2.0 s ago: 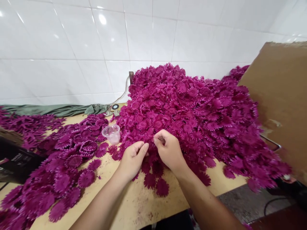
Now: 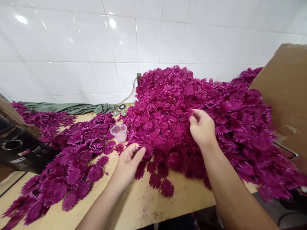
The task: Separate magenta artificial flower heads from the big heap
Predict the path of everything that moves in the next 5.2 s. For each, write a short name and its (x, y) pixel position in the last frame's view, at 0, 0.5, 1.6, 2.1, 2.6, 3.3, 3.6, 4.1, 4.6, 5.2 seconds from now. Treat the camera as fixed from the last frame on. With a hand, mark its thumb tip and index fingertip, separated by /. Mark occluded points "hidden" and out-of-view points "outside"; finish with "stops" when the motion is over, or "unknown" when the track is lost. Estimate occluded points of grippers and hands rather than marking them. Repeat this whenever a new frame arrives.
stack of magenta flower heads: (144, 151) (154, 145) (151, 139) (144, 137) (149, 143) (153, 147) (152, 143) (137, 139) (155, 144) (151, 145)
left hand: (149, 150)/(145, 155) (156, 142)/(146, 153) (152, 138)/(151, 138) (143, 141)/(140, 143) (152, 143)/(148, 149) (155, 142)/(151, 154) (151, 141)/(146, 151) (138, 141)/(133, 146) (158, 144)/(155, 150) (153, 140)/(149, 153)
right hand: (188, 117)/(186, 113) (153, 149)/(154, 146) (156, 121)/(156, 121) (181, 119)/(178, 112) (156, 139)/(152, 143) (156, 145)/(157, 150) (152, 142)/(154, 146) (180, 128)/(182, 128) (159, 147)/(157, 145) (153, 148)/(152, 150)

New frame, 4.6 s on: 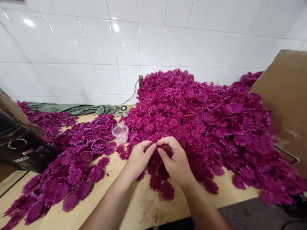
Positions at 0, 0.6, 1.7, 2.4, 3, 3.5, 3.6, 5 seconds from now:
stack of magenta flower heads: (156, 146) (153, 146) (151, 150) (158, 149) (144, 154) (154, 152) (155, 153) (162, 155)
left hand: (160, 145)/(157, 151) (155, 142)/(151, 154) (155, 150)/(153, 154) (158, 150)/(155, 162) (143, 154)/(139, 167) (157, 153)/(157, 151) (158, 153)/(157, 158) (163, 166)/(157, 169)
right hand: (161, 148)/(159, 146) (154, 149)/(154, 152) (186, 126)/(186, 117) (167, 140)/(164, 143) (193, 119)/(193, 117) (160, 151)/(158, 156) (161, 152)/(160, 156) (203, 124)/(206, 127)

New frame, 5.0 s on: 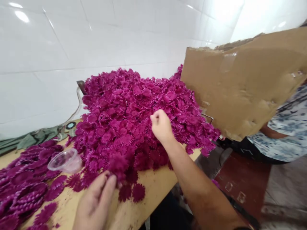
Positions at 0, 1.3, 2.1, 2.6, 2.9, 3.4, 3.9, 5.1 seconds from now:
stack of magenta flower heads: (118, 165) (112, 164) (114, 163) (115, 158) (96, 168) (103, 165) (99, 163) (85, 182)
left hand: (118, 177)/(116, 182) (120, 164)/(118, 165) (114, 159)/(105, 175) (113, 156)/(110, 170) (97, 168)/(97, 176) (103, 160)/(99, 176) (94, 162)/(92, 178) (80, 176)/(83, 190)
right hand: (152, 117)/(154, 119) (113, 164)/(112, 161) (113, 162)/(117, 160) (117, 142)/(121, 145) (142, 118)/(142, 116) (103, 173)/(105, 168) (131, 129)/(132, 132) (145, 121)/(146, 122)

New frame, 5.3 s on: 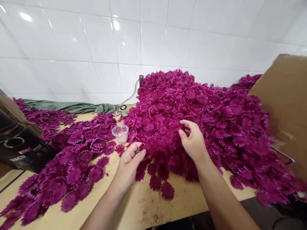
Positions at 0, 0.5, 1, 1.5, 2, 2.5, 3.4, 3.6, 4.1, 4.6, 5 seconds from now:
stack of magenta flower heads: (145, 149) (152, 151) (153, 152) (144, 144) (119, 127) (93, 133) hidden hidden hidden hidden hidden
stack of magenta flower heads: hidden hidden hidden hidden hidden hidden (159, 150) (156, 151) (160, 155) (152, 151) (158, 157)
left hand: (147, 150)/(146, 151) (156, 148)/(146, 159) (160, 150)/(153, 152) (148, 146)/(147, 148) (122, 126)/(125, 125) (92, 129)/(92, 132) (161, 152)/(158, 156) (158, 149)/(149, 158) (163, 157)/(156, 165) (155, 148)/(148, 160) (158, 156)/(152, 163)
right hand: (183, 130)/(183, 124) (153, 155)/(152, 149) (196, 126)/(196, 123) (186, 135)/(183, 133) (188, 141)/(185, 139) (185, 150)/(182, 149) (160, 152)/(159, 156) (160, 155)/(161, 152) (172, 142)/(169, 146) (153, 155)/(152, 155) (175, 134)/(172, 136)

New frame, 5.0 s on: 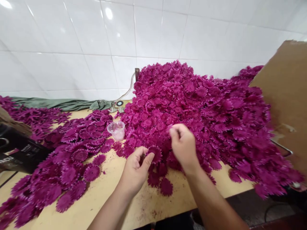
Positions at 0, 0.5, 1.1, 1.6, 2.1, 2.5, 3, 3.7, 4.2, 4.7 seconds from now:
stack of magenta flower heads: (154, 153) (148, 151) (148, 155) (152, 152) (147, 151) (152, 155) (148, 153) (149, 154) (150, 158) (147, 154)
left hand: (154, 153)/(149, 160) (151, 147)/(143, 160) (150, 150)/(141, 162) (155, 150)/(151, 160) (148, 147)/(139, 161) (152, 154)/(149, 162) (151, 152)/(144, 164) (152, 151)/(145, 164) (152, 155)/(150, 158) (150, 151)/(146, 165)
right hand: (172, 129)/(169, 131) (149, 155)/(151, 150) (180, 126)/(176, 123) (153, 147)/(152, 149) (151, 149)/(149, 146) (175, 130)/(173, 131) (150, 158)/(149, 156) (152, 155)/(152, 152) (182, 129)/(178, 126) (149, 160)/(146, 155)

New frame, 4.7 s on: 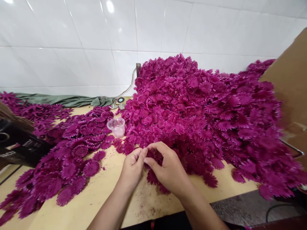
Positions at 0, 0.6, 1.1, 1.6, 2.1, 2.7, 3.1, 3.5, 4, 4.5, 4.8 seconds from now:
left hand: (149, 148)/(145, 163) (146, 146)/(138, 159) (149, 152)/(147, 157) (153, 151)/(147, 163) (150, 151)/(142, 164) (148, 154)/(149, 153) (145, 148)/(140, 163) (146, 150)/(138, 162) (150, 152)/(144, 162) (147, 150)/(142, 158) (147, 148)/(138, 163)
right hand: (148, 158)/(146, 152) (152, 147)/(149, 141) (178, 128)/(174, 120) (153, 150)/(152, 151) (151, 154)/(148, 150) (172, 134)/(170, 124) (143, 162)/(140, 155) (171, 132)/(170, 122) (151, 147)/(150, 150) (147, 152)/(145, 141) (150, 150)/(148, 154)

